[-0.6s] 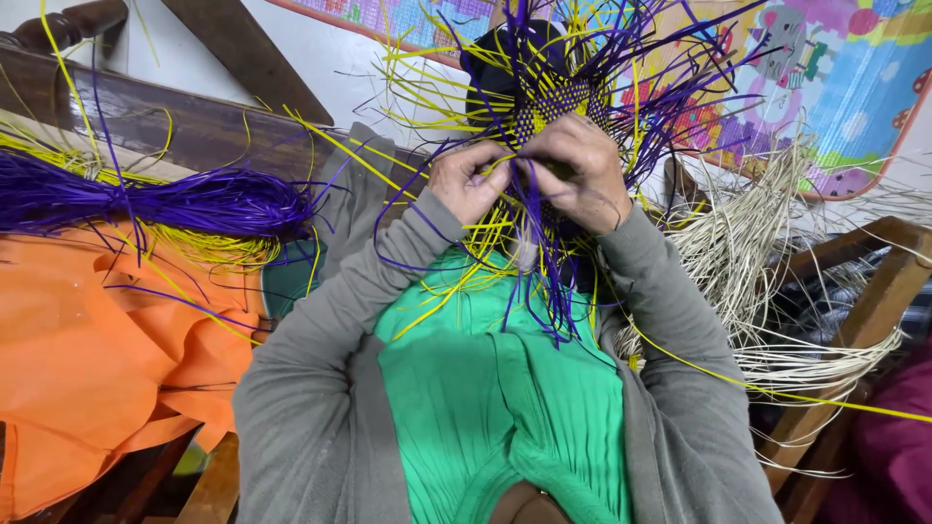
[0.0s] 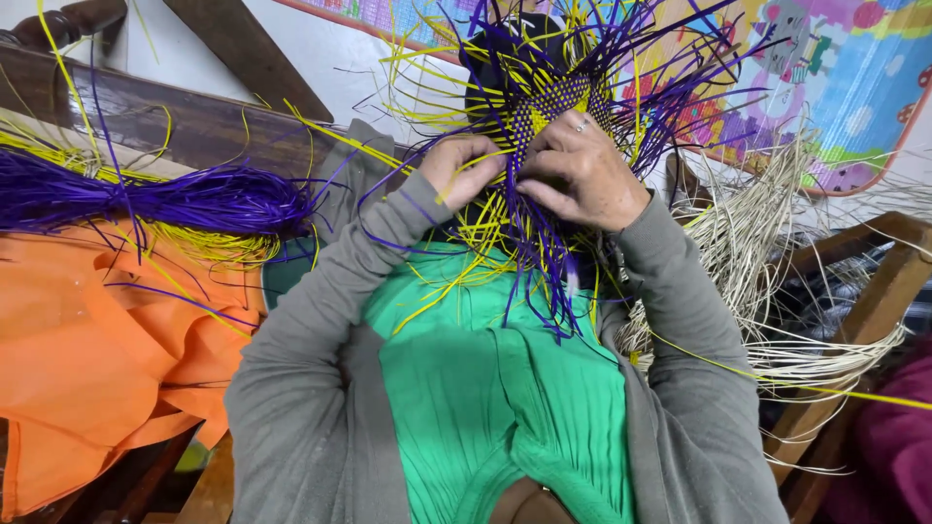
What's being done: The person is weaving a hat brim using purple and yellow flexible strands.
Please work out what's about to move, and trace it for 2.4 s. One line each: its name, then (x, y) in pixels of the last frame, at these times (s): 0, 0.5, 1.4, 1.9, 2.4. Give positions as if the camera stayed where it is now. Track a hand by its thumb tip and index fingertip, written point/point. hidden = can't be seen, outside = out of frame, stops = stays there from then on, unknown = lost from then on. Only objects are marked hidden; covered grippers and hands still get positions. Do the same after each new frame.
right hand: (522, 179)/(526, 174) (518, 174)/(509, 144) (518, 181)/(524, 177) (520, 172)/(511, 141) (501, 184)/(505, 174)

